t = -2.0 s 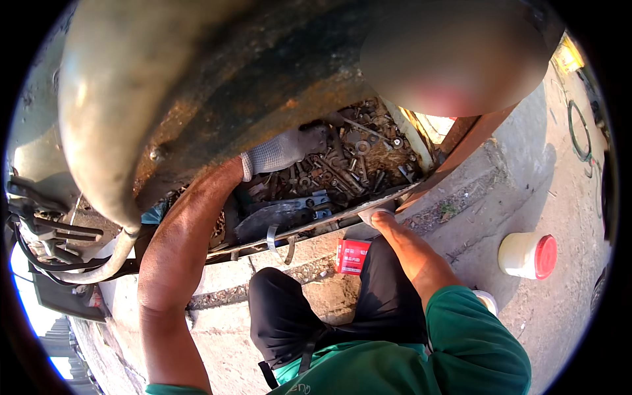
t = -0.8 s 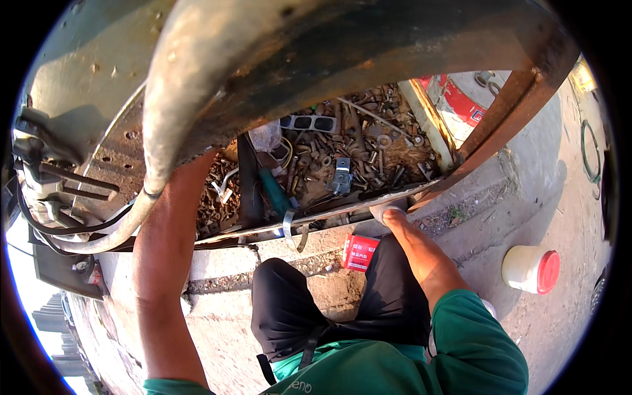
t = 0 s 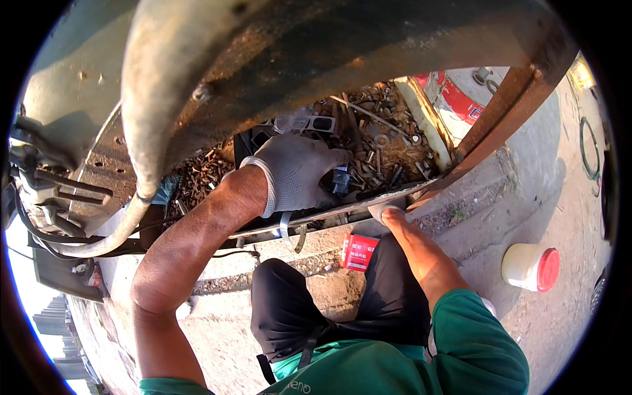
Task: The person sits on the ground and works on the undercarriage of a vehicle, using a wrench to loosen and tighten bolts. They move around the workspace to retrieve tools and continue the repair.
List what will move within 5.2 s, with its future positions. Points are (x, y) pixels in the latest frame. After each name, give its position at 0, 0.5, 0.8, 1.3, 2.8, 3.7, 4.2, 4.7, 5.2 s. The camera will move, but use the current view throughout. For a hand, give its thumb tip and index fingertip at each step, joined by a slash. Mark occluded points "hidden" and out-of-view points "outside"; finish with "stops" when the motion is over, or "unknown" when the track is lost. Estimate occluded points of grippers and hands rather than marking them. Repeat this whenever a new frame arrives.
clear plastic parts bag: (293, 120) (293, 120) (293, 120) (293, 120) (293, 120) (293, 120) (293, 120) (301, 129) (369, 178)
small silver metal latch: (341, 180) (392, 94) (385, 93) stops
left hand: (327, 193)/(347, 156) (371, 111)/(380, 91) (322, 147)/(329, 140) (324, 170)/(317, 164) (330, 137)/(329, 117) (371, 137)/(354, 127) (323, 88)/(316, 80) (364, 157)/(358, 135) (323, 86)/(333, 75)

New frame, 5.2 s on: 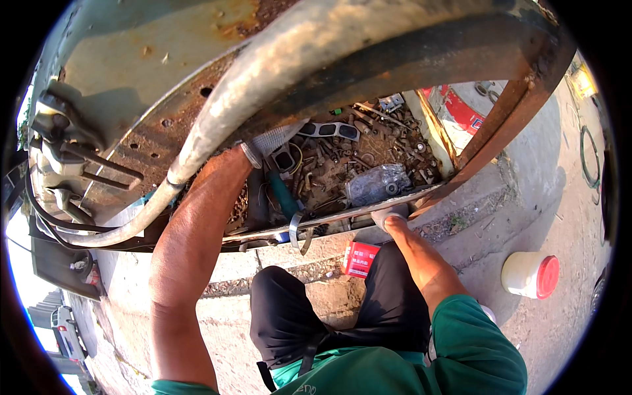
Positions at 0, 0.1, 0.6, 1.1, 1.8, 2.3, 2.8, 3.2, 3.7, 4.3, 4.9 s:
four-port metal gasket: (328, 130) (328, 130) (328, 130) (334, 129) (360, 137) (384, 146) stops
left hand: (329, 95)/(338, 85) (299, 86)/(307, 80) (330, 107)/(324, 98) (332, 133)/(333, 110) (369, 131)/(367, 119) (315, 124)/(315, 117) (322, 147)/(335, 139) (327, 143)/(330, 135) (327, 136)/(331, 133) (281, 110)/(295, 102) (339, 231)/(344, 228)
right hand: (372, 205)/(379, 200) (369, 205)/(376, 199) (365, 205)/(369, 203) (373, 201)/(378, 196) (375, 204)/(383, 203) (361, 204)/(366, 204) (371, 204)/(379, 202) (372, 202)/(378, 204) (371, 205)/(379, 202) (373, 201)/(378, 203) (364, 203)/(374, 200)

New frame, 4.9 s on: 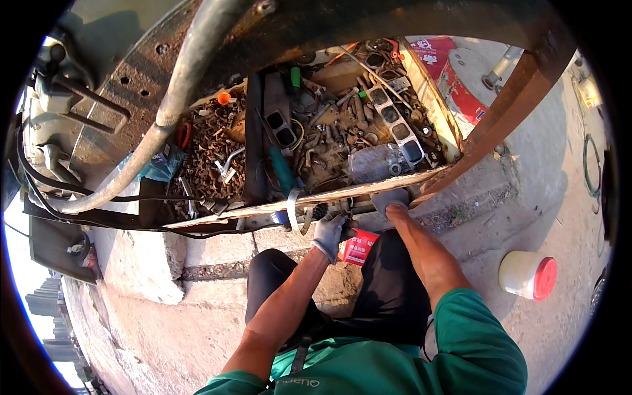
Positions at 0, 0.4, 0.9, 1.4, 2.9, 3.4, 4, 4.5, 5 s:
left hand: (343, 214)/(349, 212) (364, 190)/(364, 183) (269, 246)/(281, 233) (232, 158)/(229, 161) (232, 157)/(231, 158) (235, 158)/(235, 156) (232, 160)/(232, 156) stops
right hand: (370, 189)/(381, 187) (376, 188)/(383, 181) (388, 184)/(399, 180) (360, 214)/(360, 213) (374, 43)/(374, 33) (318, 88)/(312, 75) (302, 103)/(310, 88) (345, 79)/(351, 68) (297, 119)/(307, 83)

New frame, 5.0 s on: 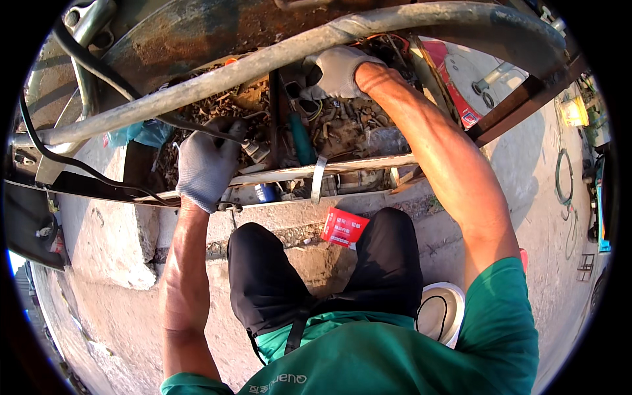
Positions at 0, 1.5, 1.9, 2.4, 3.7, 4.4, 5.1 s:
green-handled screwdriver: (301, 138) (311, 140) (317, 134) (317, 134) (304, 144) (347, 58) (360, 62)
right hand: (306, 95)/(315, 63) (296, 127)/(290, 76) (315, 96)/(298, 64) (329, 41)/(340, 12) (321, 123)/(309, 100) (339, 65)/(350, 55) (335, 55)/(340, 41)

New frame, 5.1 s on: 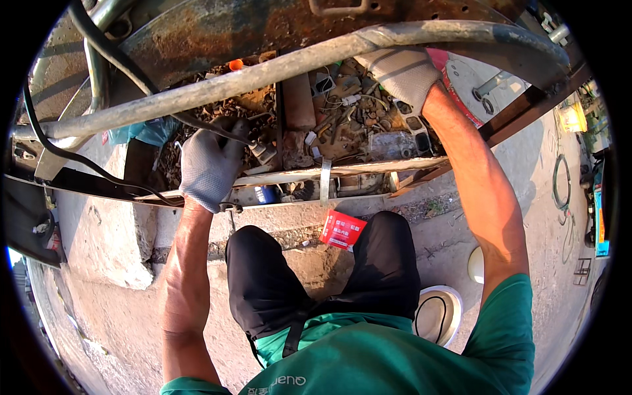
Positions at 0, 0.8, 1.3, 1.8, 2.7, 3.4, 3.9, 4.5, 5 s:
clear plastic parts bag: (392, 146) (410, 132) (411, 138) (412, 142) hidden hidden (368, 106) (308, 145) (308, 145)
green-handled screwdriver: (366, 66) (377, 70) (375, 126) (375, 89) (366, 109) (371, 130) (371, 66) (371, 105) (367, 117)
right hand: (342, 58)/(346, 44) (377, 80)/(385, 66) (388, 141)/(385, 117) (391, 95)/(388, 85) (361, 132)/(379, 131) (389, 136)/(387, 119) (344, 79)/(343, 63) (375, 114)/(383, 108) (380, 124)/(371, 108)

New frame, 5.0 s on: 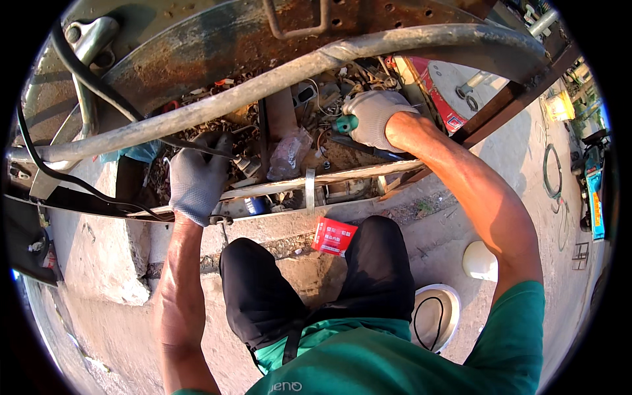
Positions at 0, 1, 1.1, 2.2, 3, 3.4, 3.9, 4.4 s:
green-handled screwdriver: (346, 123) (374, 110) (376, 119) (386, 114) (377, 115) (378, 114) (380, 113) (371, 113)
rusty metal socket: hidden hidden hidden hidden hidden (200, 103) (180, 116) (168, 139)
left hand: (225, 139)/(219, 137) (231, 139)/(228, 141) (231, 139)/(229, 142) (247, 83)/(248, 74) (218, 86)/(219, 71) (194, 109)/(195, 98) (161, 121)/(170, 110) (156, 129)/(175, 127)
right hand: (360, 129)/(351, 114) (369, 124)/(368, 115) (369, 125)/(368, 116) (373, 124)/(381, 120) (371, 123)/(380, 117) (369, 122)/(377, 117) (370, 122)/(379, 119) (365, 125)/(369, 116)

